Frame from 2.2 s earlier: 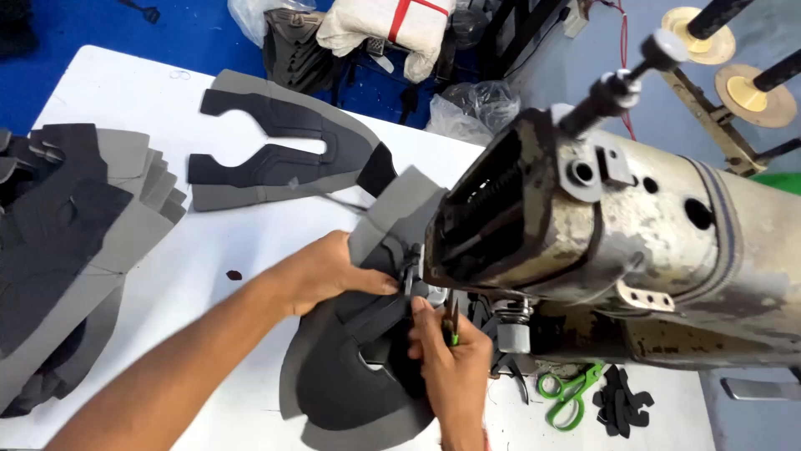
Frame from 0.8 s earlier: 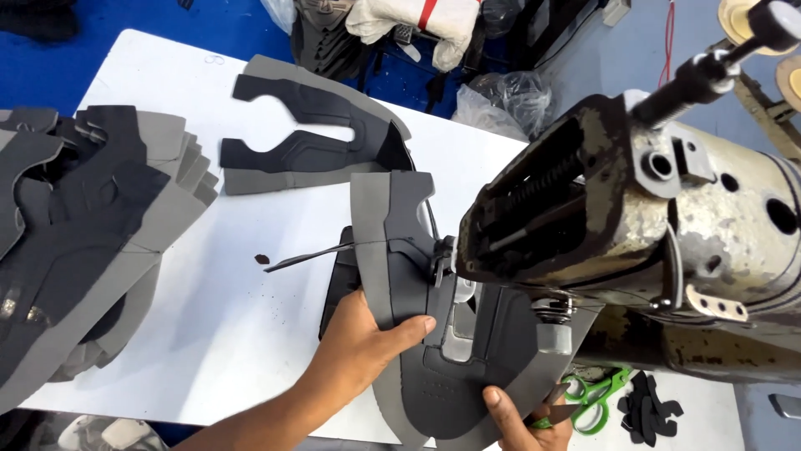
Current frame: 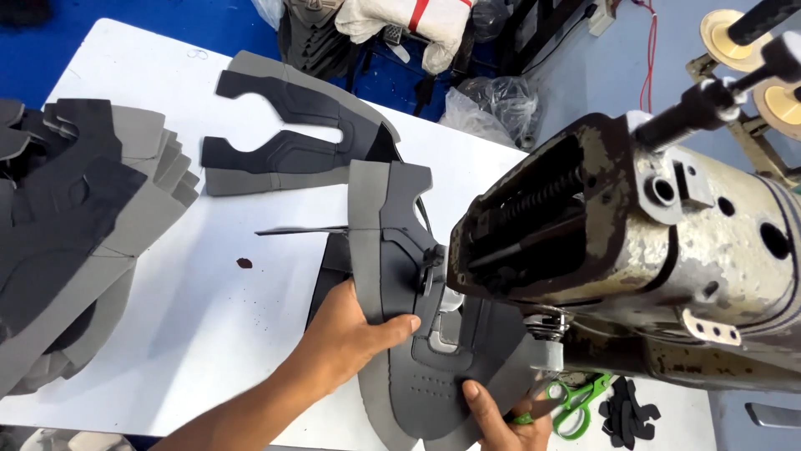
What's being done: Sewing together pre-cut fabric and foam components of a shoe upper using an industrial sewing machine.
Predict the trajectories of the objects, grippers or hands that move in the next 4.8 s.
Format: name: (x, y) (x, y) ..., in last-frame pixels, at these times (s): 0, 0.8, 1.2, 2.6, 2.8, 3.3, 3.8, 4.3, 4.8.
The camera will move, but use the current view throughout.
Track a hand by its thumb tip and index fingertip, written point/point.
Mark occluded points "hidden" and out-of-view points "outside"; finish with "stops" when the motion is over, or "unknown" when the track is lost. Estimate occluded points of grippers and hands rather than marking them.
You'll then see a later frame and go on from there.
green-handled thread snips: (532, 413) (440, 404) (423, 402) (306, 317) (348, 394) (495, 349) (499, 337) (500, 344) (512, 396)
grey and black shoe upper: (428, 313) (421, 281) (416, 278) (409, 287) (409, 287) (393, 304) (398, 306) (397, 310) (436, 308)
grey and black shoe upper: (383, 147) (383, 147) (383, 147) (249, 155) (270, 159) (328, 145) stops
left hand: (414, 323)/(412, 304) (399, 296)/(401, 258) (341, 245)/(311, 177) (246, 238)/(234, 192) (255, 204)/(261, 164) (418, 297)/(424, 265) (426, 295)/(433, 272) (419, 292)/(429, 267) (414, 360)/(412, 293)
right hand: (471, 386)/(502, 346) (494, 369)/(456, 379) (433, 396)/(419, 396) (316, 314)/(315, 328) (307, 395)/(327, 358) (460, 338)/(480, 307) (469, 323)/(485, 295) (472, 328)/(484, 302) (475, 383)/(502, 342)

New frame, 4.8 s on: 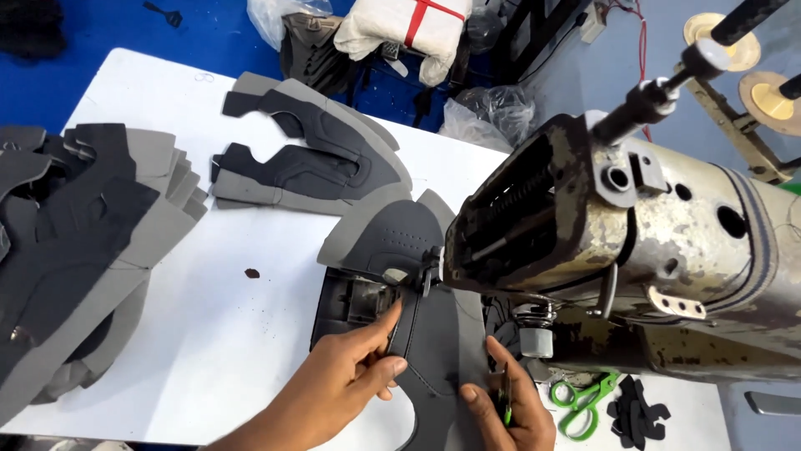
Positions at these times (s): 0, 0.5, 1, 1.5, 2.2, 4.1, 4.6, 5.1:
green-handled thread snips: (506, 398) (516, 368) (474, 370) (485, 353) (484, 339) hidden hidden hidden
grey and black shoe upper: (425, 313) (424, 296) (417, 296) (406, 289) (397, 288) (389, 263) stops
grey and black shoe upper: (63, 263) (63, 263) (63, 263) (63, 263) (63, 263) (38, 276) (94, 339) (445, 422)
left hand: (402, 364)/(401, 299) (407, 326)/(401, 272) (416, 286)/(439, 254) (403, 323)/(397, 259) (394, 259)/(436, 244) outside (16, 414)/(12, 346) outside
right hand: (469, 387)/(495, 345) (482, 357)/(503, 323) (443, 361)/(455, 336) (449, 339)/(458, 317) (449, 324)/(457, 310) unknown

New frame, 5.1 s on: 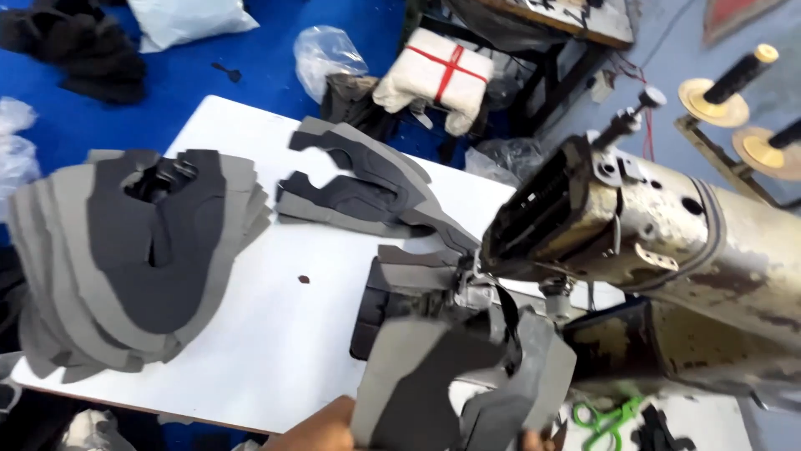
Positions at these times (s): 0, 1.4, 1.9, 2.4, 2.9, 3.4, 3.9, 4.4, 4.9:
green-handled thread snips: hidden (450, 403) (465, 389) (469, 379) (469, 374) (558, 389) (562, 407) (504, 397) (491, 386)
grey and black shoe upper: (457, 388) (426, 358) (425, 354) (426, 355) (429, 353) (439, 364) (438, 366) (437, 364) (426, 368)
small black overlay strip: hidden (413, 383) (415, 360) (417, 355) (414, 353) (423, 359) (422, 359) (431, 365) (427, 374)
left hand: (396, 437)/(406, 406) (397, 418)/(393, 420) (399, 426)/(401, 404) (402, 429)/(403, 406) (405, 427)/(402, 393) (406, 411)/(399, 380) (409, 412)/(401, 385) (417, 424)/(414, 385) (417, 450)/(417, 426)

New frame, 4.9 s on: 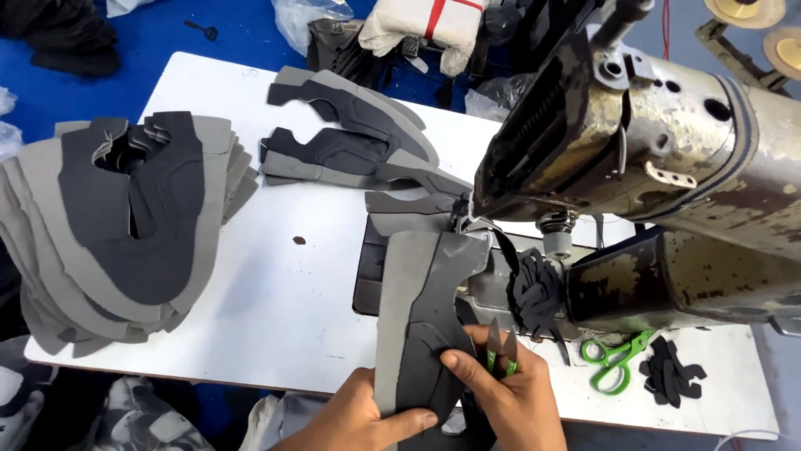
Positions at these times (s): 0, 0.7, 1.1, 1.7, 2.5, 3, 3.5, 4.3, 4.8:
green-handled thread snips: (501, 352) (514, 358) (511, 372) (466, 313) (460, 273) (476, 268) (480, 260) (571, 341) (554, 359)
grey and black shoe upper: (432, 338) (448, 334) (462, 326) (394, 286) (391, 256) (397, 271) (407, 256) (462, 267) (468, 268)
small black overlay strip: (434, 345) (446, 344) (447, 370) (397, 301) (402, 260) (414, 274) (421, 250) (452, 244) (452, 240)
left hand: (427, 420)/(428, 396) (428, 400)/(430, 375) (453, 333)/(445, 320) (433, 265)/(429, 262) (431, 231)/(430, 235) (427, 247)/(422, 232) (432, 224)/(435, 215) (444, 251)/(443, 248) (448, 263)/(443, 248)
right hand: (450, 357)/(452, 339) (462, 354)/(474, 340) (464, 353)/(470, 344) (427, 301)/(427, 311) (428, 256)/(427, 276) (448, 257)/(439, 264) (455, 241)/(442, 266) (520, 322)/(546, 301) (499, 340)/(541, 301)

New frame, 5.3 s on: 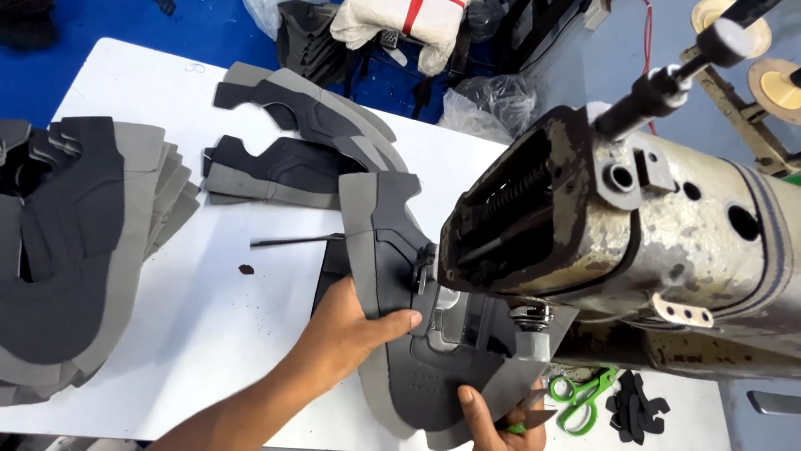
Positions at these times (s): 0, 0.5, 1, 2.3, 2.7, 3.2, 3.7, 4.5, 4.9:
green-handled thread snips: (526, 420) (518, 391) (440, 411) (292, 302) (355, 414) (483, 348) (473, 338) (501, 398) (511, 354)
grey and black shoe upper: (357, 157) (357, 157) (357, 157) (249, 207) (273, 144) (287, 139) stops
grey and black shoe upper: (432, 319) (424, 289) (421, 289) (401, 296) (401, 296) (386, 322) (384, 308) (417, 311) (414, 292)
small black overlay strip: (421, 282) (413, 232) (413, 233) (382, 252) (382, 252) hidden hidden hidden hidden
left hand: (415, 318)/(411, 293) (408, 302)/(410, 275) (360, 257)/(343, 209) (264, 274)/(255, 238) (278, 222)/(293, 192) (398, 312)/(396, 278) (391, 299)/(394, 269) (394, 354)/(390, 299) (406, 316)/(402, 259)
right hand: (464, 390)/(507, 352) (487, 378)/(493, 352) (421, 405)/(419, 393) (302, 299)/(297, 324) (322, 412)/(334, 372) (454, 331)/(457, 306) (446, 322)/(450, 301) (469, 374)/(489, 349) (479, 337)/(496, 312)

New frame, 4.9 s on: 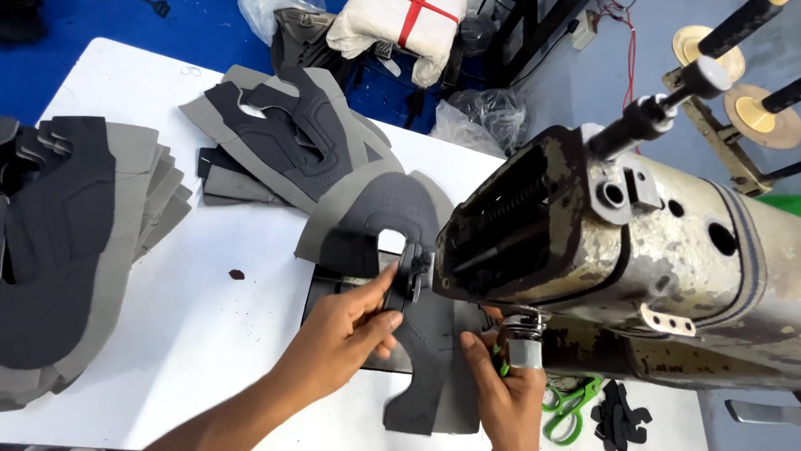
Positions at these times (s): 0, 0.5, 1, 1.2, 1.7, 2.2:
green-handled thread snips: (501, 357) (459, 370) (483, 322) (479, 332) (483, 349) hidden
grey and black shoe upper: (407, 294) (390, 303) (389, 279) (390, 284) (398, 255) (407, 231)
left hand: (399, 318)/(396, 261) (399, 284)/(417, 261) (393, 316)/(392, 261) (388, 286)/(416, 247) (399, 258)/(415, 227) (365, 262)/(361, 225)
right hand: (469, 340)/(487, 315) (426, 359)/(434, 327) (453, 330)/(448, 302) (450, 313)/(451, 308) (461, 326)/(462, 311) (424, 398)/(421, 390)

